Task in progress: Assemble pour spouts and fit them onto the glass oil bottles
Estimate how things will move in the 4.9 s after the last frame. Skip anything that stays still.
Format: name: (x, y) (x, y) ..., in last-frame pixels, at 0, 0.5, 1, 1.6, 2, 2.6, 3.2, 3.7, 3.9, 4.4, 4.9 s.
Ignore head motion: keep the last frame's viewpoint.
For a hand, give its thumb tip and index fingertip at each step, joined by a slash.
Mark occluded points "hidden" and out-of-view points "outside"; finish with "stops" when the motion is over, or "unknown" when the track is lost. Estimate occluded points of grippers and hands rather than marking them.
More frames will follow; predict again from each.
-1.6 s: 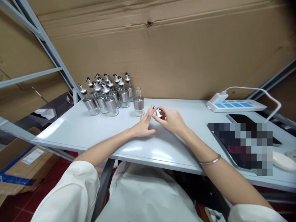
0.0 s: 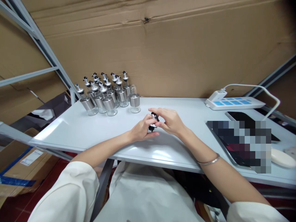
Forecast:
silver pour spout: (153, 124) (157, 126) (156, 126) (158, 128) (155, 127) stops
black spout lever: (155, 116) (159, 118) (156, 116) (154, 117) (159, 108) (171, 111) (168, 110) (170, 108) stops
black rubber stopper: (151, 129) (154, 130) (154, 130) (157, 133) (152, 130) (152, 129) (152, 128) (152, 127) hidden hidden hidden
left hand: (157, 135)/(158, 123) (157, 137)/(160, 125) (157, 135)/(159, 127) (157, 134)/(157, 130) (153, 132)/(154, 128) (151, 130)/(155, 126) (156, 128)/(154, 124) (155, 127)/(154, 123) (153, 128)/(153, 124) (157, 126)/(154, 123) (156, 127)/(156, 125)
right hand: (155, 125)/(147, 111) (158, 125)/(149, 112) (158, 122)/(151, 115) (160, 112)/(160, 122) (164, 105)/(164, 112) (177, 108)/(175, 109) (174, 115)/(167, 114) (173, 114)/(168, 108) (169, 111)/(164, 108) (157, 124)/(157, 125) (157, 125)/(161, 127)

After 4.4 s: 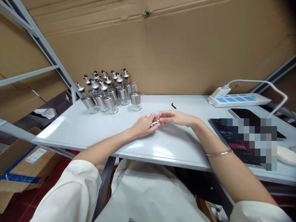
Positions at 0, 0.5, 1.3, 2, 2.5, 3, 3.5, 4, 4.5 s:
small black spout cap: (159, 120) hidden hidden hidden hidden (175, 101) (178, 113) (177, 116) hidden
left hand: (158, 124)/(156, 121) (157, 125)/(157, 122) (157, 117)/(153, 118) (157, 117)/(152, 117) (156, 119)/(153, 119) (156, 120)/(154, 119) (156, 121)/(154, 120) (157, 121)/(156, 119) (156, 122)/(154, 115)
right hand: (159, 122)/(159, 123) (159, 122)/(163, 125) (155, 114)/(161, 120) (156, 114)/(163, 119) (157, 113)/(164, 118) (173, 103)/(174, 103) (177, 113)/(178, 114) (179, 118)/(176, 115) (156, 124)/(156, 121)

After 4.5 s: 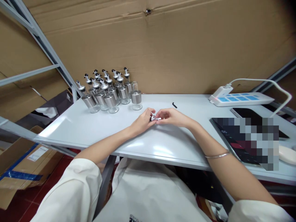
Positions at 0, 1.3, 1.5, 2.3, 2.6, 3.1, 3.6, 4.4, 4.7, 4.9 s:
silver pour spout: (156, 118) (158, 119) (156, 115) (156, 112) (157, 112) (162, 114) (158, 108) (162, 105) (154, 116) (153, 117)
black rubber stopper: (151, 118) (154, 118) (153, 113) (152, 112) (155, 112) (158, 113) (153, 106) (151, 104) stops
left hand: (157, 121)/(155, 114) (154, 120)/(150, 118) (153, 112)/(150, 116) (154, 108)/(151, 115) (154, 110)/(153, 116) (153, 116)/(156, 112) (151, 106)/(150, 106) (143, 105)/(149, 96) (142, 107)/(144, 100) (147, 107)/(138, 95)
right hand: (156, 123)/(156, 121) (156, 119)/(160, 125) (155, 115)/(160, 120) (155, 112)/(158, 116) (158, 110)/(162, 117) (159, 109)/(170, 119) (158, 109)/(165, 115) (165, 104)/(163, 105) (158, 116)/(159, 117) (158, 119)/(157, 119)

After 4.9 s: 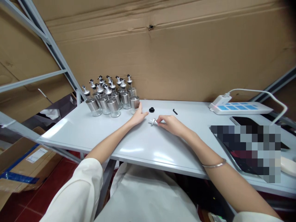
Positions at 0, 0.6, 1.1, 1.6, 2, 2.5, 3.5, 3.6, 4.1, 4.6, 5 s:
glass oil bottle with steel sleeve: (135, 102) (123, 102) stops
glass oil bottle with steel sleeve: (113, 106) (113, 106) (111, 107) (113, 109) (113, 113) (137, 122) (150, 140) (150, 141) (149, 142) (145, 141) (143, 142)
silver pour spout: (108, 91) (108, 91) (106, 93) (104, 92) (107, 96) (136, 102) (152, 117) (152, 117) (152, 120) (151, 124) (145, 118)
black spout lever: hidden hidden hidden hidden hidden (135, 97) (154, 112) (154, 113) (156, 116) (157, 124) (152, 108)
left hand: (148, 112)/(140, 101) (135, 105)/(132, 97) (109, 94)/(103, 89) (108, 92)/(102, 89) (109, 93)/(111, 96) (137, 104)/(140, 103) (157, 124)/(161, 119) (159, 124)/(159, 118) (159, 123)/(156, 123) (161, 130)/(150, 129) (155, 127)/(149, 122)
right hand: (159, 124)/(158, 125) (161, 124)/(156, 123) (161, 120)/(158, 121) (160, 124)/(156, 126) (158, 125)/(153, 117) (158, 119)/(154, 111) (150, 119)/(147, 120) (151, 119)/(148, 120) (153, 120)/(148, 120) (151, 125)/(147, 125) (148, 111)/(146, 117)

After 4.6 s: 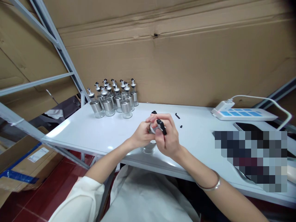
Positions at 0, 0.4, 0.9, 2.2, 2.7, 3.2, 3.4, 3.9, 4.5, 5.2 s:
glass oil bottle with steel sleeve: (149, 144) (147, 144) (121, 124) (117, 107) stops
silver pour spout: (156, 127) (150, 121) (163, 113) (164, 111) (160, 123) (157, 122) (157, 124) (157, 127) (160, 129) (162, 130)
black spout lever: (162, 126) (157, 112) (167, 105) (166, 105) (162, 118) (160, 116) (160, 118) (160, 121) hidden hidden
left hand: (165, 132)/(153, 132) (159, 130)/(153, 125) (122, 104)/(120, 106) (151, 114)/(149, 106) (165, 134)/(163, 123) (160, 125)/(158, 122) (161, 127)/(157, 123) (160, 130)/(156, 126) (166, 132)/(159, 125) (168, 135)/(159, 126)
right hand: (156, 127)/(152, 128) (153, 114)/(151, 120) (164, 107)/(162, 111) (164, 108)/(161, 110) (158, 123)/(161, 126) (160, 120)/(158, 114) (160, 121)/(158, 114) (158, 124)/(158, 122) (160, 121)/(162, 127) (163, 122)/(165, 128)

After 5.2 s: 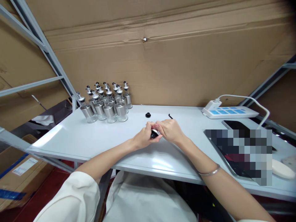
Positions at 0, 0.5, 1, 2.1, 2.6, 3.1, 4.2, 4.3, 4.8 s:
left hand: (161, 137)/(153, 129) (161, 139)/(153, 130) (161, 140)/(154, 132) (161, 140)/(157, 142) (162, 140)/(155, 143) (163, 140)/(154, 143) (166, 146)/(158, 145) stops
right hand: (155, 124)/(158, 130) (157, 126)/(158, 132) (157, 126)/(156, 133) (153, 129)/(153, 130) (156, 126)/(157, 133) (155, 125)/(159, 132) (174, 113)/(173, 114) (177, 116)/(174, 116) (175, 118)/(171, 119)

